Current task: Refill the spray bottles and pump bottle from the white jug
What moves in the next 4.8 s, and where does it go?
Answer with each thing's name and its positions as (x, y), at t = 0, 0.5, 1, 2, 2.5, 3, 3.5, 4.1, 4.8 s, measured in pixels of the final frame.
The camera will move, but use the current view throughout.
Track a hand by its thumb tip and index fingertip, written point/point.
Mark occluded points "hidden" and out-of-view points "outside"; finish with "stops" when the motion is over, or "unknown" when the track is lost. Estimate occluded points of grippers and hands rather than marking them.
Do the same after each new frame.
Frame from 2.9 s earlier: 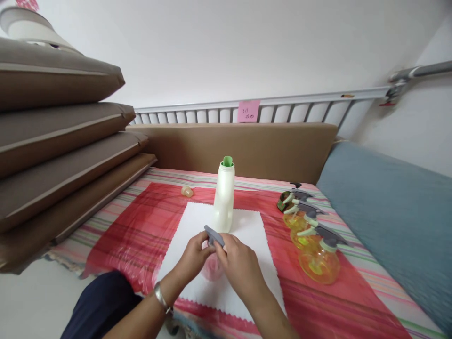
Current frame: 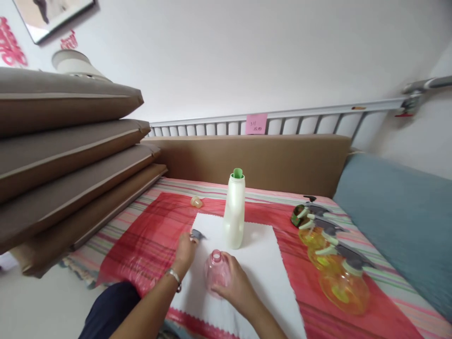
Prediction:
white jug with green spout: (234, 210) (234, 210) (233, 209) outside outside outside (295, 327) (292, 320) (290, 310)
left hand: (198, 239)/(196, 237) (225, 278)/(217, 252) (225, 274)/(216, 253) (226, 279)/(220, 257) (226, 283)/(222, 259) (227, 284)/(223, 260) stops
right hand: (218, 288)/(221, 254) (221, 292)/(222, 255) (230, 218)/(237, 213) outside/(349, 324) (296, 318)/(310, 304) (289, 303)/(299, 285) (284, 297)/(297, 282) (280, 293)/(292, 277) (275, 290)/(282, 267)

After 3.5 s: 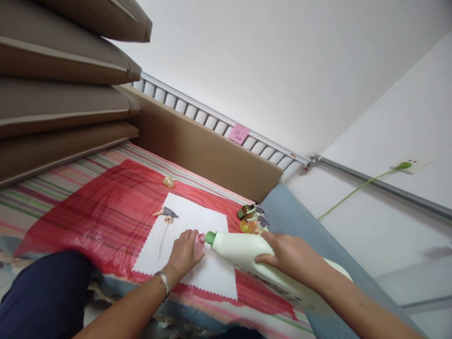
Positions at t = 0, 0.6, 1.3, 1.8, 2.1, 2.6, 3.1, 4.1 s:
white jug with green spout: (273, 269) (274, 266) (276, 261) stops
right hand: (259, 257)/(265, 249) (258, 255)/(265, 246) (256, 253)/(261, 240) (256, 252)/(257, 236) (255, 252)/(259, 238) (255, 251)/(259, 238) (255, 251)/(255, 236) (254, 248)/(255, 235)

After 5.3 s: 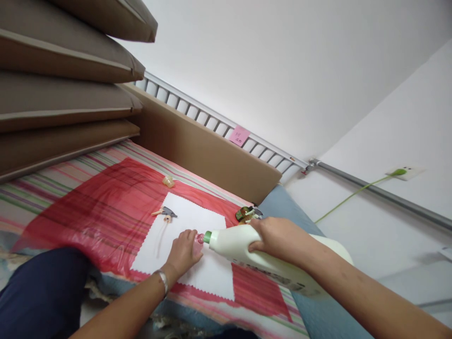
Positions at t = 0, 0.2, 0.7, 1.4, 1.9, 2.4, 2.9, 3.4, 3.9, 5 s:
white jug with green spout: (275, 256) (275, 255) (275, 253) (274, 248) (273, 244) (271, 238) (269, 233) (272, 240) (256, 275) (212, 199)
right hand: (252, 247)/(256, 235) (252, 247)/(256, 236) (252, 244)/(255, 233) (250, 241)/(251, 230) (248, 240)/(249, 228) (247, 238)/(245, 228) (244, 238)/(241, 226) (245, 244)/(245, 231) (257, 245)/(258, 240) (213, 206)/(217, 208)

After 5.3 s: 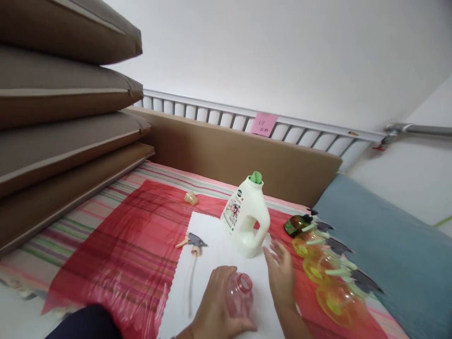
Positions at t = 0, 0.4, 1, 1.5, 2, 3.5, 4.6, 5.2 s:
pink translucent spray bottle: (239, 296) (175, 219) (184, 224) (205, 260) (206, 261) (205, 261) (199, 256) (196, 260)
grey spray head with peach trigger and tube: (196, 242) (206, 240) (223, 237) (285, 243) (277, 246) (211, 234) (209, 238) (210, 240)
left hand: (257, 332)/(237, 268) (186, 227)/(173, 201) (191, 238)/(182, 212) (211, 280)/(207, 243) (212, 283)/(209, 246) (212, 282)/(210, 248) (212, 266)/(207, 243) (208, 256)/(213, 249)
right hand: (265, 245)/(272, 238) (196, 239)/(198, 235) (216, 235)/(223, 235) (265, 231)/(283, 226) (255, 234)/(274, 230) (204, 232)/(207, 234) (202, 236)/(206, 233) (202, 238)/(203, 235)

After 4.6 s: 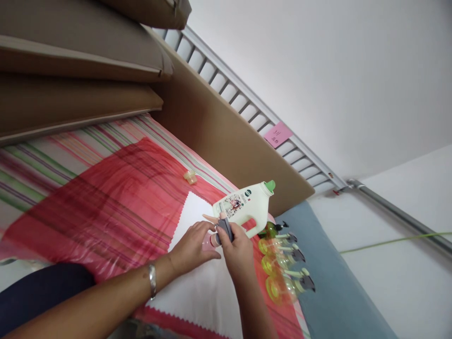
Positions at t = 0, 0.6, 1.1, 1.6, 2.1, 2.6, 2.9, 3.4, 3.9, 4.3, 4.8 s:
pink translucent spray bottle: (208, 243) (208, 247) (205, 250) (205, 248) (205, 245) (203, 242) (203, 244) (202, 244) (197, 257) (195, 257) (205, 251)
grey spray head with peach trigger and tube: (224, 230) (225, 232) (223, 230) (222, 231) (221, 231) (219, 230) (220, 229) (219, 230) (218, 230) (218, 231) (235, 234)
left hand: (222, 256)/(218, 233) (222, 247)/(225, 241) (222, 249)/(222, 241) (222, 252)/(221, 241) (221, 251)/(221, 237) (220, 251)/(221, 233) (221, 249)/(223, 237) (219, 253)/(221, 233) (219, 253)/(220, 237) (217, 252)/(222, 242) (214, 249)/(216, 230)
right hand: (221, 227)/(219, 223) (221, 229)/(218, 225) (219, 227)/(217, 224) (218, 227)/(216, 224) (218, 227)/(216, 225) (216, 227)/(216, 222) (217, 227)/(216, 223) (216, 228)/(215, 222) (216, 228)/(215, 223) (216, 228)/(215, 223) (232, 231)/(229, 232)

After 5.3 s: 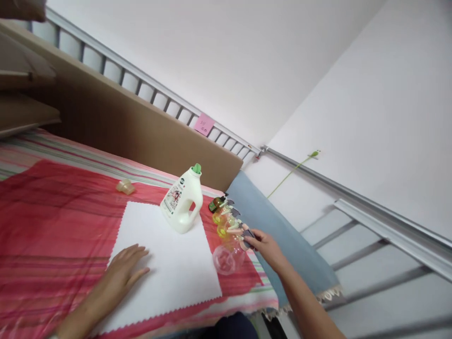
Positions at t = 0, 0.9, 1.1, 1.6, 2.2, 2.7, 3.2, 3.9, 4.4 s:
pink translucent spray bottle: (226, 259) (255, 268) (255, 268) (252, 265) (250, 268) stops
grey spray head with peach trigger and tube: (248, 237) (265, 249) (264, 248) (261, 245) (259, 246) (260, 250) stops
left hand: (148, 270)/(149, 253) (137, 288)/(139, 275) (135, 288)/(137, 274) (130, 290)/(131, 272) (132, 288)/(134, 273) (134, 288)/(137, 276) (136, 286)/(138, 272) (129, 290)/(130, 268) unknown
right hand: (245, 236)/(243, 238) (264, 249)/(260, 246) (262, 249)/(260, 248) (254, 243)/(253, 241) (255, 246)/(254, 246) unknown

